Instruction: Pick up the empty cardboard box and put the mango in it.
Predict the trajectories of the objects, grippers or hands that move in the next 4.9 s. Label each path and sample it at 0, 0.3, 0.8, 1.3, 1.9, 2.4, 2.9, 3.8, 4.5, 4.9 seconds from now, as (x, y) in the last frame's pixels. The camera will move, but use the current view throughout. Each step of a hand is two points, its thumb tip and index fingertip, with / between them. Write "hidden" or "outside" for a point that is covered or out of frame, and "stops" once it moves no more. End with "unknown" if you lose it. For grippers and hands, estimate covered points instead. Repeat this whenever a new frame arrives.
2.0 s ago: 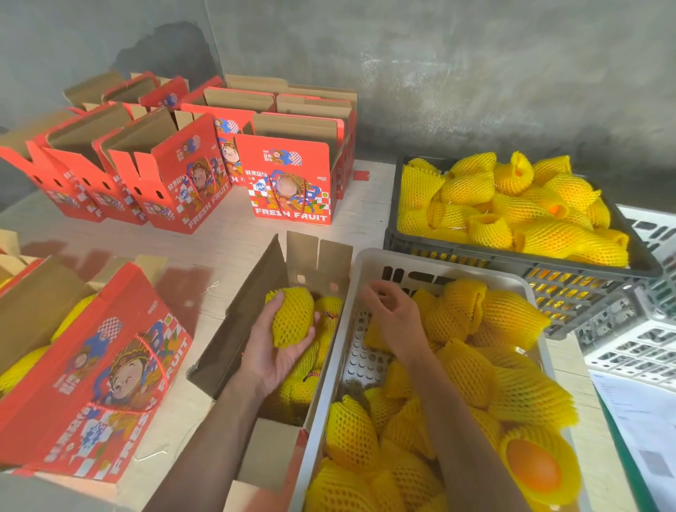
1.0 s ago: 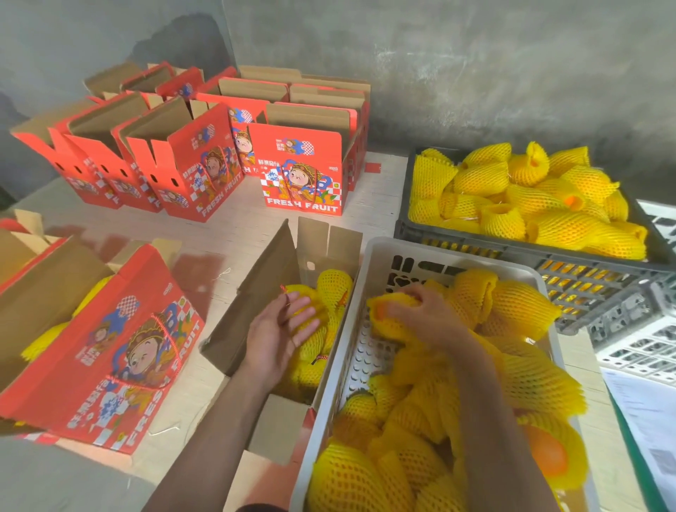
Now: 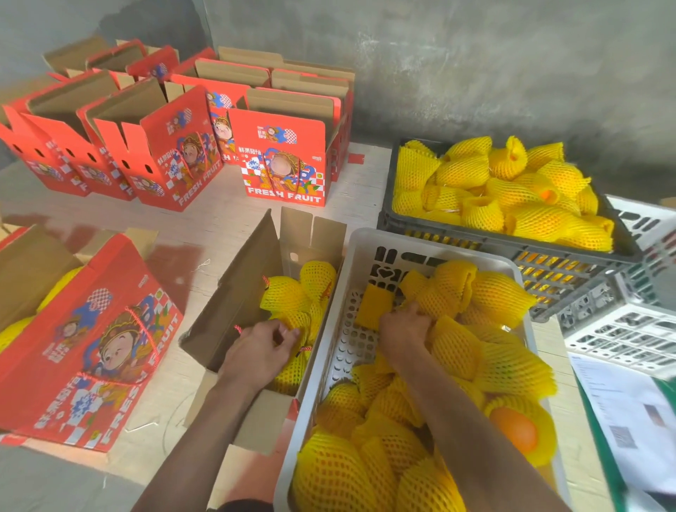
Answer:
mango in yellow foam net: hidden hidden hidden hidden (331, 271) (305, 309) stops
mango in yellow foam net: hidden hidden hidden hidden hidden hidden hidden (311, 254) (276, 274) (276, 274)
left hand: (298, 326)/(286, 344) (298, 327)/(287, 346) (296, 333)/(287, 350) (293, 330)/(285, 350) (282, 325)/(273, 346) (298, 346)/(282, 365) (305, 351)/(289, 373) (345, 364)/(312, 378) (449, 345)/(425, 364) (416, 260)/(426, 273)
right hand: (395, 344)/(397, 325) (404, 337)/(405, 326) (396, 311)/(392, 301) (405, 327)/(403, 318) (324, 260)/(339, 261) (290, 311)/(302, 288) (385, 379)/(402, 337) (288, 249)/(320, 240) (436, 339)/(431, 325) (421, 344)/(439, 299)

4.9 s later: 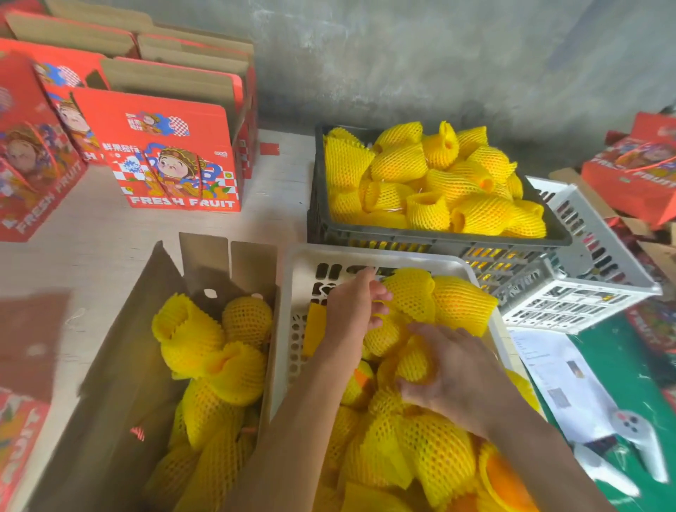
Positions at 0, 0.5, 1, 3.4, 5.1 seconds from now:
mango in yellow foam net: (414, 361) (296, 260) (213, 296) stops
left hand: (369, 278)/(382, 293) (283, 249)/(326, 237) (274, 275)/(289, 252) (193, 269)/(241, 260) unknown
right hand: (393, 387)/(401, 321) (393, 267)/(406, 259) (369, 303)/(401, 269) (346, 287)/(346, 287) (338, 321)/(344, 299)

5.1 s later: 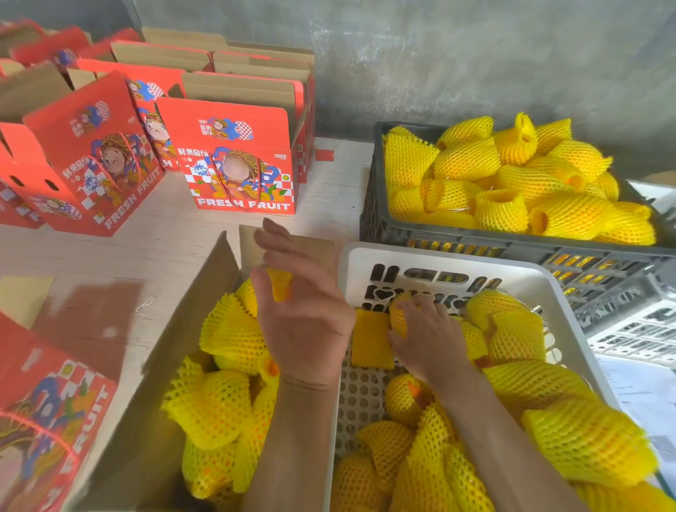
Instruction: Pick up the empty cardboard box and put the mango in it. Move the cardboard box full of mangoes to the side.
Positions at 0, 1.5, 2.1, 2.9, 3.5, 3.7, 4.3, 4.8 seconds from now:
red cardboard fruit box: (206, 385) (206, 385) (206, 385) (206, 385) (219, 403) (199, 377) (153, 266) (65, 152)
mango in yellow foam net: (264, 288) (277, 291) (270, 303) (234, 306) stops
mango in yellow foam net: (402, 315) (371, 341) (367, 335) (367, 341) (366, 347) (366, 347) hidden hidden
right hand: (393, 326)/(399, 303) (363, 328)/(381, 304) (362, 334)/(373, 319) (300, 334)/(305, 317) (273, 366)/(295, 326) (255, 345)/(292, 318) (223, 275)/(261, 305) (140, 189)/(130, 197)

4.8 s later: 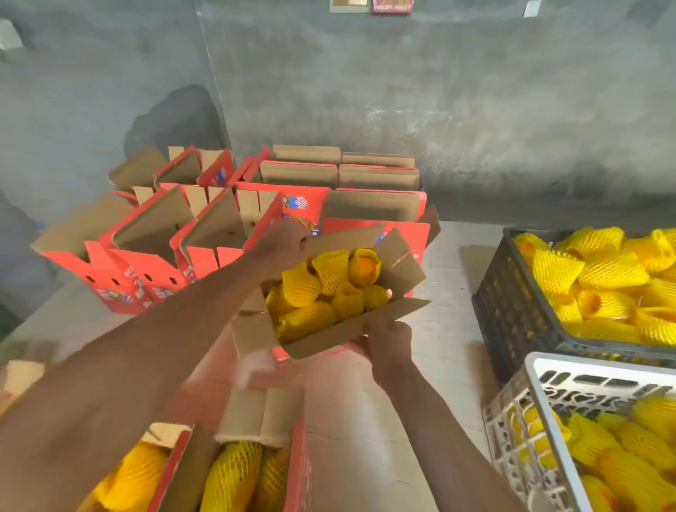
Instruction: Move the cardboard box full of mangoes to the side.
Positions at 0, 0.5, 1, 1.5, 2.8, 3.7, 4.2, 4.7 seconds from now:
red cardboard fruit box: (330, 296) (171, 284) outside outside (35, 290) (33, 286) (29, 303) (30, 304)
left hand: (302, 242)/(301, 247) (110, 215)/(116, 217) outside outside outside outside outside outside
right hand: (365, 315)/(356, 321) (197, 279)/(180, 265) outside outside (19, 264)/(27, 270) outside outside outside

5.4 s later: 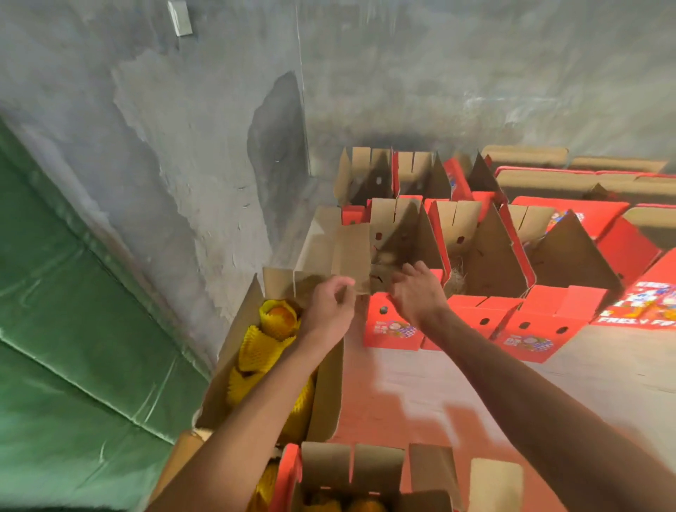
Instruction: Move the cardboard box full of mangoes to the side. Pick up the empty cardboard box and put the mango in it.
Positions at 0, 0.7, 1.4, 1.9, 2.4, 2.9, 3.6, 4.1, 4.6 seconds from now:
red cardboard fruit box: (399, 277) (560, 176) hidden outside outside outside outside outside outside
left hand: (347, 292)/(354, 288) (443, 269)/(523, 300) unknown
right hand: (397, 301)/(398, 298) outside unknown

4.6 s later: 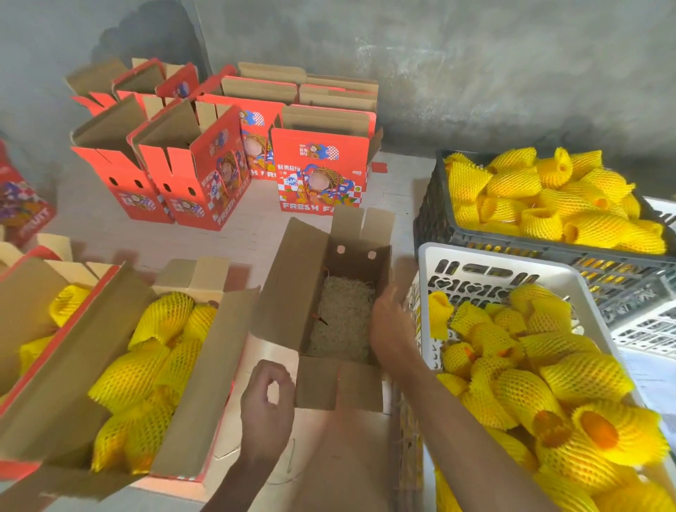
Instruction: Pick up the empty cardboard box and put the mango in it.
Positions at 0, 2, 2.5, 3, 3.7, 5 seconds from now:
red cardboard fruit box: (338, 311) hidden (363, 322) (354, 325) stops

